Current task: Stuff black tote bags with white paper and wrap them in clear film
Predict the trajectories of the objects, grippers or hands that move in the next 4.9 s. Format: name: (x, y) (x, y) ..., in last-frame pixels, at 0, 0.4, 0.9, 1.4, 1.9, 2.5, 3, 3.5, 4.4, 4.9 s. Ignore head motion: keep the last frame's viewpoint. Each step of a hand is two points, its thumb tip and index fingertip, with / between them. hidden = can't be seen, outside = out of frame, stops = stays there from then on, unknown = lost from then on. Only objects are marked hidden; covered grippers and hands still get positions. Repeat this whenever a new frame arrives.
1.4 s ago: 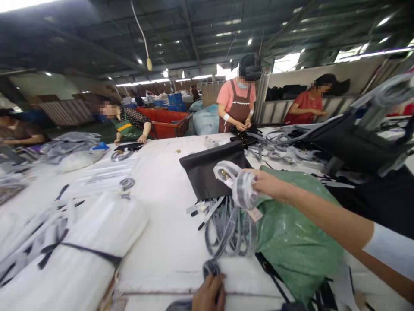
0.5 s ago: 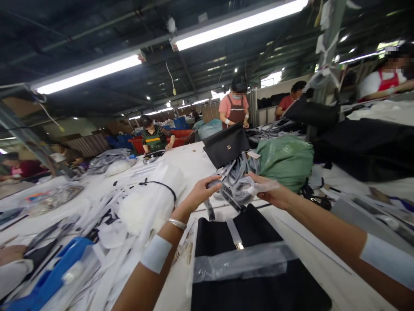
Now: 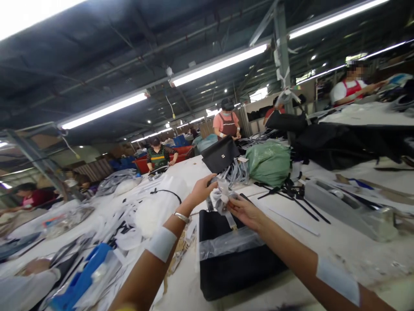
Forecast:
black tote bag with clear film band: (236, 249) (240, 248) (237, 242) (246, 250) (246, 250) (237, 250) (238, 240) (243, 232) (246, 235) (247, 234)
coiled film-wrapped strap: (221, 195) (223, 195) (226, 191) (232, 191) (232, 191) (227, 193) (226, 196) stops
long white paper strip: hidden hidden hidden hidden hidden hidden hidden hidden (307, 183) (291, 226)
left hand: (216, 183)/(217, 175) (220, 191)/(221, 182) (221, 192)/(222, 184) (227, 201)/(229, 191) (227, 199)/(229, 194) (223, 201)/(222, 199) (222, 204)/(219, 201) (222, 207)/(218, 203) stops
right hand: (228, 199)/(230, 194) (221, 198)/(223, 199) (225, 193)/(227, 189) (229, 196)/(231, 191) (229, 196)/(230, 192) (226, 196)/(226, 190) (356, 188)/(350, 186) unknown

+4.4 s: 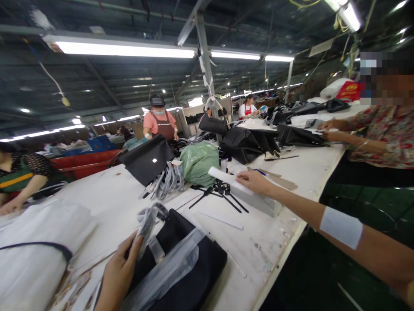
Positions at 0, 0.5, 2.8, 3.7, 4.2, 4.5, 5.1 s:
black tote bag with clear film band: (178, 263) (180, 259) hidden hidden (163, 281) (164, 292) (154, 305)
coiled film-wrapped strap: (149, 218) (146, 219) hidden hidden (146, 221) (142, 224) (137, 229)
gray tape dispenser: (259, 200) (253, 194) (265, 174) (251, 190) stops
long white paper strip: (230, 180) (221, 229) (221, 229) hidden hidden hidden hidden
right hand: (236, 181)/(235, 181) (263, 197)/(269, 179) (273, 178)/(277, 167) (278, 176)/(276, 179) (242, 216)/(244, 213) (245, 209)/(246, 209) (239, 209)/(242, 208)

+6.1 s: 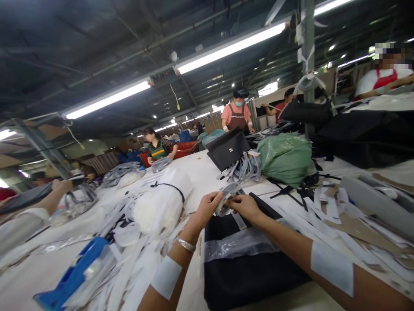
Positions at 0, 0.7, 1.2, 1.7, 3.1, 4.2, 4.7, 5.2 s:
black tote bag with clear film band: (249, 251) (246, 239) (261, 250) (259, 255) (264, 261) (255, 247) (255, 247) (249, 249)
brown and white paper strip: (230, 200) (235, 213) (227, 205) (231, 211) (234, 205) (229, 210) stops
left hand: (225, 192)/(227, 200) (230, 207)/(233, 205) (232, 210)/(220, 195) (228, 206)/(228, 201) (232, 210)/(231, 200) (233, 214)/(226, 207) stops
right hand: (225, 203)/(229, 207) (236, 211)/(234, 208) (233, 209)/(232, 212) (234, 209)/(231, 207) (237, 205)/(233, 204) outside outside (348, 220)/(349, 227)

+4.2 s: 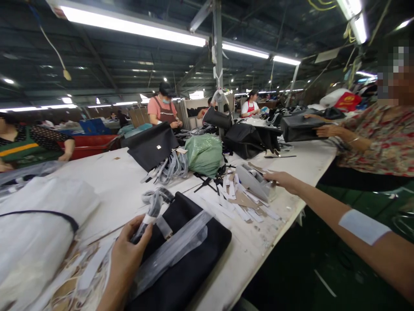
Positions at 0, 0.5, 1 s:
black tote bag with clear film band: (178, 251) (178, 250) (171, 258)
right hand: (263, 175)/(265, 177) (275, 186)/(277, 188) (238, 198)/(239, 202)

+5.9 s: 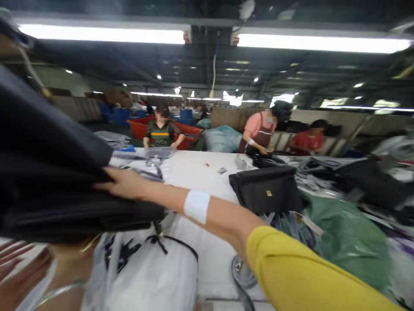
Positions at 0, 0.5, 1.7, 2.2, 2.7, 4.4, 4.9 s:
black handbag with gray wrapped straps: (65, 194) (84, 242) (102, 256) stops
black tote bag with gold clasp: (45, 130) (138, 173) (244, 186) (243, 171) (265, 283) hidden hidden
right hand: (100, 194)/(103, 177) (143, 185)/(143, 188) (307, 165)/(306, 171) (358, 204)/(344, 198) (310, 264)/(297, 258) unknown

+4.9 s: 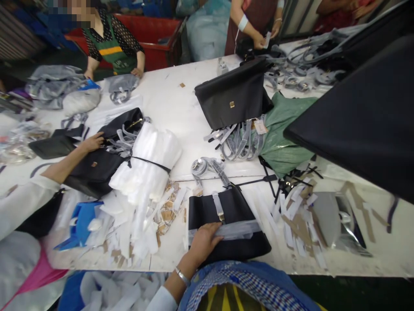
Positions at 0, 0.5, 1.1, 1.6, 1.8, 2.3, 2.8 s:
black tote bag with clear film band: (225, 228) (225, 228) (225, 230) (224, 232) (227, 227) (230, 219) (222, 219)
left hand: (221, 236)/(223, 224) (201, 228)/(198, 215) (197, 211)/(185, 205) (191, 212)/(194, 210) (179, 211)/(183, 206) (179, 233)/(180, 212) (175, 229)/(170, 210)

